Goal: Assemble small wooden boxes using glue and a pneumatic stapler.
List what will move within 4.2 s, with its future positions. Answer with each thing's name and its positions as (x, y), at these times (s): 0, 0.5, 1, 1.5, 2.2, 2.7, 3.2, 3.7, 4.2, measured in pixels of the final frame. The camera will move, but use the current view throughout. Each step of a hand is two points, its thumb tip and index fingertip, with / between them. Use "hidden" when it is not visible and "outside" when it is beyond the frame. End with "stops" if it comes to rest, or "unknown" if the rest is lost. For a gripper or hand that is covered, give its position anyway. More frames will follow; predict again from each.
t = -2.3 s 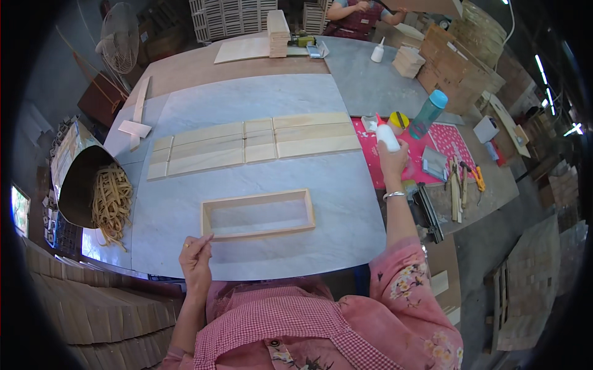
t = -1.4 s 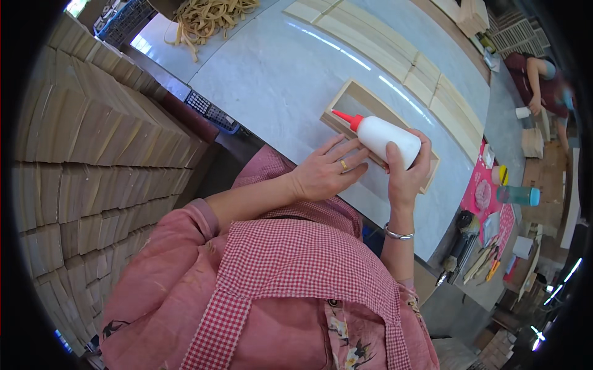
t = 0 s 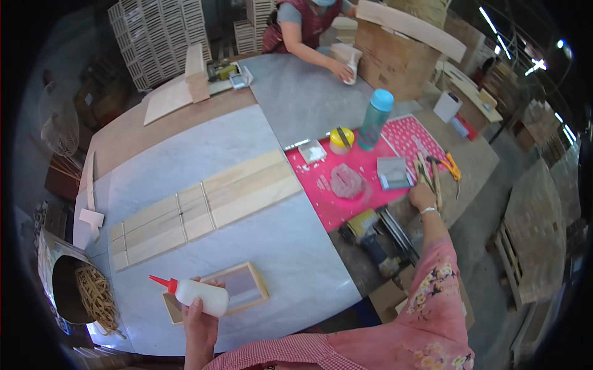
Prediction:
white glue bottle with red nozzle: (198, 296) (197, 292) (188, 292) (224, 286) (202, 304) (195, 294) (189, 278) (217, 270) (260, 257)
small metal pliers: (422, 173) (334, 140) (274, 114) hidden hidden hidden hidden hidden hidden
left hand: (197, 298)/(194, 276) (199, 296)/(194, 274) (189, 298)/(184, 274) (212, 306)/(221, 287) (247, 324)/(232, 310) stops
right hand: (418, 190)/(420, 191) (345, 159)/(343, 156) (248, 179)/(245, 158) (235, 297)/(240, 269) (204, 308)/(200, 285) (194, 297)/(194, 275) (187, 280)/(192, 262) (213, 269)/(222, 252) (257, 256)/(270, 240)

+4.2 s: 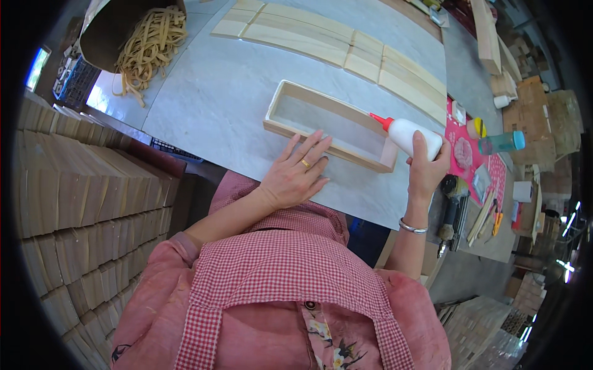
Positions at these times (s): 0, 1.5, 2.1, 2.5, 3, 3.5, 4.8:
white glue bottle with red nozzle: (411, 138) (363, 153) (351, 144) (394, 171) (424, 193) (446, 176) (457, 135)
left hand: (324, 179)/(324, 161) (326, 180)/(327, 162) (328, 180)/(326, 161) (326, 179)/(325, 162) (322, 179)/(322, 162) (318, 180)/(317, 163) (299, 168)/(305, 155)
right hand: (417, 134)/(430, 134) (375, 153)/(387, 144) (354, 142)/(372, 133) (400, 168)/(413, 163) (434, 191)/(442, 189) (450, 177)/(458, 179) (389, 267)/(385, 281)

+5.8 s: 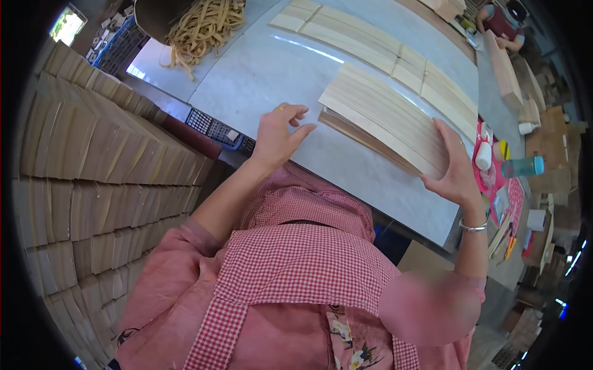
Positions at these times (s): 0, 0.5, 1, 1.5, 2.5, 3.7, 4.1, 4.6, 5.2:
rectangular wooden box frame: (369, 139) (369, 139) (369, 139) (369, 139) (369, 139) (382, 137) (383, 132) (383, 132) hidden
flat rectangular wooden panel: (385, 118) (382, 119) (378, 120) (381, 123) (361, 121) (385, 128) (382, 127) (382, 127) (377, 124)
left hand: (307, 126)/(304, 111) (322, 116)/(318, 108) (318, 115)/(315, 110) (316, 115)/(314, 108) (311, 113)/(310, 99) (400, 164)/(409, 146) (399, 164)/(406, 147) (401, 164)/(408, 147) (412, 155)/(411, 138)
right hand: (429, 175)/(439, 123) (426, 166)/(427, 118) (416, 164)/(418, 123) (422, 163)/(427, 132) (424, 174)/(425, 169) (413, 171)/(412, 171) (417, 169)/(415, 167) (421, 148)/(419, 146) (462, 228)/(472, 225)

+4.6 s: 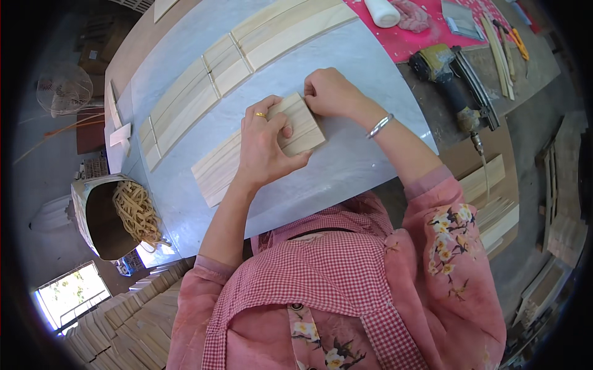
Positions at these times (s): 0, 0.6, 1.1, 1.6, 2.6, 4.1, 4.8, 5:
yellow and black pneumatic stapler: (448, 83) (451, 75) (422, 81) (372, 114) (344, 89) (308, 58) (332, 117) (327, 120)
left hand: (303, 152)/(285, 139) (303, 131)/(285, 121) (307, 125)/(291, 113) (309, 127)/(294, 109) (308, 127)/(294, 113) (310, 133)/(286, 104) (259, 170)/(227, 141) (258, 170)/(227, 140)
right hand: (314, 99)/(313, 98) (451, 95)/(458, 79) (418, 106)/(426, 103) (368, 141)/(379, 131) (339, 117)/(354, 113) (310, 82)/(325, 75) (332, 148)/(348, 138) (328, 150)/(343, 137)

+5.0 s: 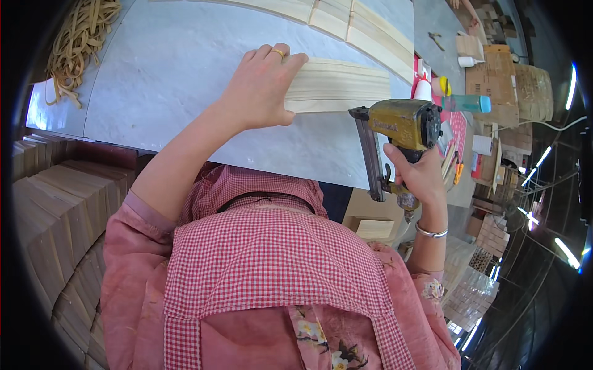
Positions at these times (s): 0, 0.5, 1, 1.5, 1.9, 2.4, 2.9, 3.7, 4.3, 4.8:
flat rectangular wooden panel: (317, 86) (324, 85) (329, 82) (334, 82) (330, 75) (330, 75) (330, 75) (311, 94) (324, 101) (318, 106)
yellow and black pneumatic stapler: (400, 132) (398, 133) (357, 132) (316, 132) (323, 120) (304, 86) (285, 68) (295, 27) (391, 50) (394, 48)
left hand: (284, 104)/(300, 58) (281, 106)/(299, 57) (269, 114)/(287, 59) (269, 113)/(284, 56) (259, 111)/(261, 53) (219, 109)/(210, 54) (212, 103)/(197, 52) (274, 103)/(255, 65) (332, 111)/(336, 84) (333, 112)/(336, 84)
right hand: (389, 148)/(394, 147) (388, 149)/(391, 151) (361, 152)/(370, 155) (325, 158)/(338, 154) (329, 158)/(344, 140) (330, 139)/(342, 123) (320, 112)/(336, 112) (335, 88)/(348, 82) (393, 95)/(401, 94) (393, 93)/(399, 90)

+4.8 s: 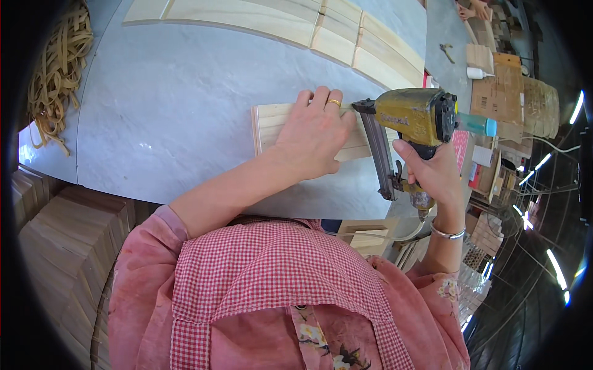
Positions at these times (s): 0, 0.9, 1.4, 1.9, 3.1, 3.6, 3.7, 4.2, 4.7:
rectangular wooden box frame: (315, 132) (283, 85) (201, 91) hidden hidden hidden hidden hidden hidden
flat rectangular wooden panel: (317, 132) (259, 66) (206, 80) hidden hidden hidden hidden hidden hidden
yellow and black pneumatic stapler: (410, 125) (432, 169) (417, 167) hidden hidden (419, 191) stops
long grooved wooden strip: (310, 40) (310, 40) (310, 40) (310, 40) (310, 40) (310, 40) (310, 40) (293, 47) (331, 48)
left hand: (332, 150)/(338, 121) (244, 91)/(251, 88) (191, 142)/(175, 117) unknown
right hand: (398, 144)/(405, 135) (420, 181)/(431, 171) (414, 171)/(427, 166) (328, 124)/(333, 106) (297, 138)/(298, 121) (317, 115)/(323, 95) (352, 85)/(359, 67) (372, 103)/(379, 88) (408, 107)/(413, 109)

